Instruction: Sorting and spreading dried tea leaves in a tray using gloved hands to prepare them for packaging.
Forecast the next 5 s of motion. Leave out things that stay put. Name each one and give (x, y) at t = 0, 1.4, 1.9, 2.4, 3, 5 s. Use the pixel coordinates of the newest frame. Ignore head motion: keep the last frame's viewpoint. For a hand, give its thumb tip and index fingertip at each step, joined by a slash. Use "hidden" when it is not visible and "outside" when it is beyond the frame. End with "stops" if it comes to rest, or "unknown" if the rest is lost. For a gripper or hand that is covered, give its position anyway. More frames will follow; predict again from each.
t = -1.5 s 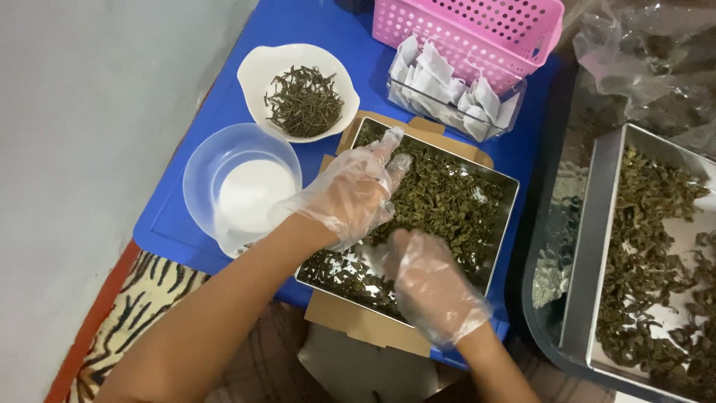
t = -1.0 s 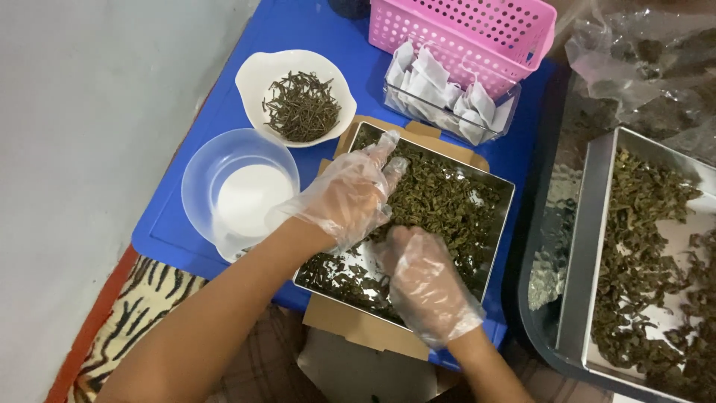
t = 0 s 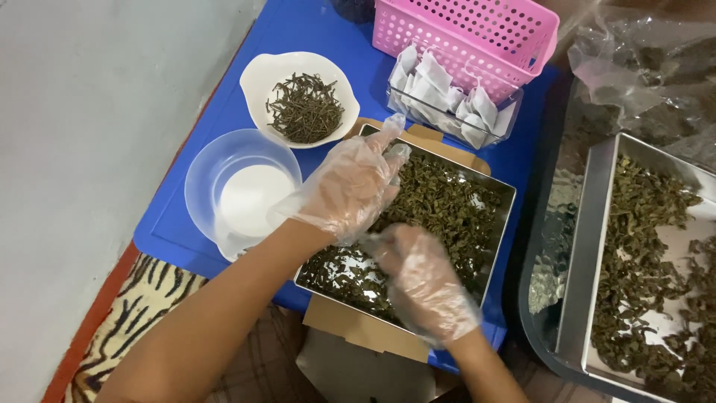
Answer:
pile of dried tea leaves: (423, 218) (428, 223) (427, 222) (427, 224) (427, 222) (402, 244)
left hand: (364, 143)/(396, 129) (381, 157)/(389, 120) (385, 172)/(383, 145) (380, 153)/(396, 124) (380, 157)/(393, 134) (398, 167)/(398, 158)
right hand: (381, 251)/(375, 248) (403, 233)/(377, 198) (367, 261)/(376, 226) (324, 260)/(330, 224) (338, 246)/(341, 216) (424, 219)/(421, 207)

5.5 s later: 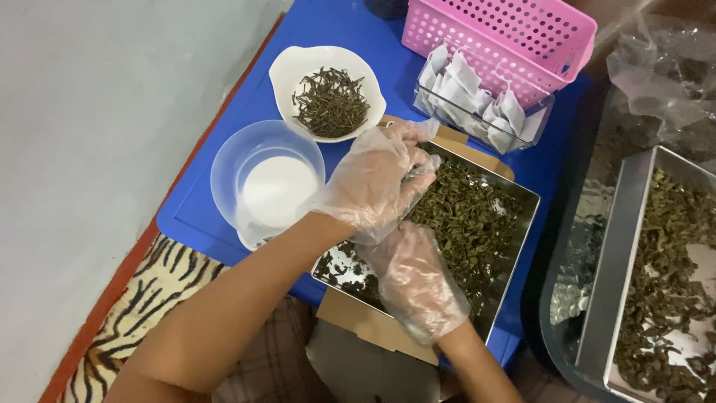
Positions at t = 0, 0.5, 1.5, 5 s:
pile of dried tea leaves: (447, 224) (448, 227) (415, 241) (440, 222)
left hand: (431, 181)/(419, 163) (438, 176)/(429, 166) (442, 197)/(428, 194) (401, 145)/(404, 125)
right hand: (399, 246)/(382, 241) (345, 234)/(354, 244) (417, 233)/(418, 227) (391, 247)/(389, 250)

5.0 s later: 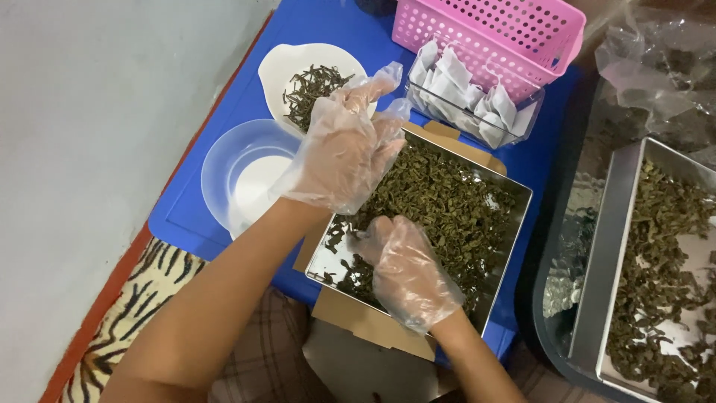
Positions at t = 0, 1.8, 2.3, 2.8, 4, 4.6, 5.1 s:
pile of dried tea leaves: (431, 218) (422, 203) (413, 213) (411, 229) (438, 234) stops
thin tea stem: hidden hidden hidden hidden (432, 195) (433, 199) (320, 108)
left hand: (390, 143)/(394, 122) (362, 131)/(378, 112) (361, 176)/(358, 165) (354, 161)/(356, 146) (432, 200)/(412, 196) (429, 198)/(412, 196) (318, 89)/(321, 92)
right hand: (383, 245)/(381, 247) (416, 236)/(380, 212) (405, 229)/(418, 240) (440, 252)/(411, 223) (429, 223)/(433, 228) (419, 230)/(426, 227) (443, 217)/(441, 222)

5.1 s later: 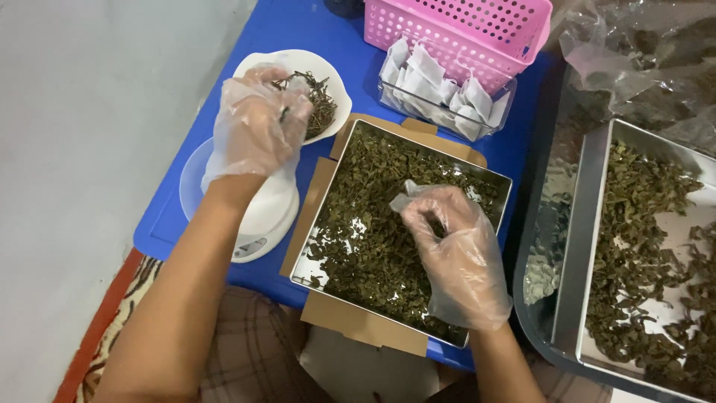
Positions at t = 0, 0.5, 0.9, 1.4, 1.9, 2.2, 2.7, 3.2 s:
left hand: (279, 93)/(284, 97) (339, 176)/(332, 180) (357, 178)/(350, 181) (365, 201)/(356, 203) (383, 208)/(379, 202) (399, 210)/(389, 203) (385, 197)/(383, 183) (341, 135)/(352, 127)
right hand: (406, 212)/(405, 216) (412, 203)/(410, 196) (417, 203)/(418, 199) (399, 212)/(404, 205) (403, 217)/(411, 219) (408, 206)/(419, 206) (416, 205)/(420, 206) (419, 221)/(412, 211)

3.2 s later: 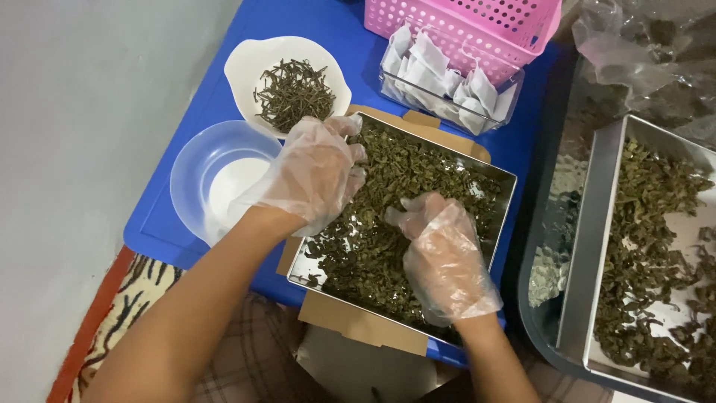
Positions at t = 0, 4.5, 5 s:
left hand: (341, 132)/(353, 124) (348, 167)/(354, 165) (341, 124)/(366, 112)
right hand: (423, 224)/(416, 213) (426, 270)/(391, 248) (418, 238)/(382, 185)

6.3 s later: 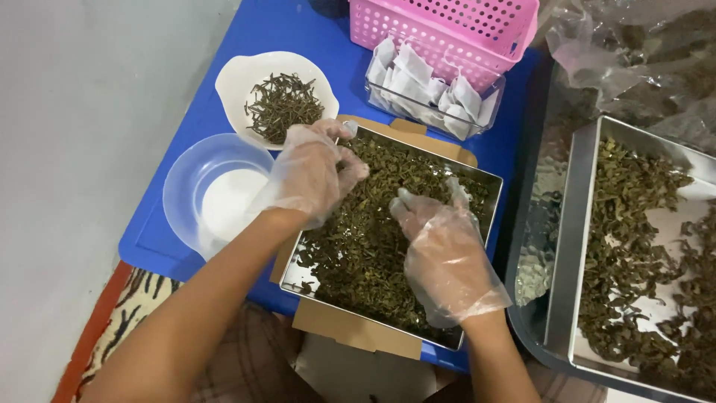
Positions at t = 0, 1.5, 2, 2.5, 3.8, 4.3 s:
left hand: (363, 172)/(351, 178) (315, 199)/(364, 173) (340, 216)/(382, 183) (344, 215)/(362, 182) (339, 210)/(373, 187) (345, 213)/(380, 192)
right hand: (435, 231)/(445, 176) (417, 269)/(395, 220) (440, 226)/(406, 181) (440, 215)/(420, 179) (434, 231)/(411, 195) (436, 214)/(427, 188)

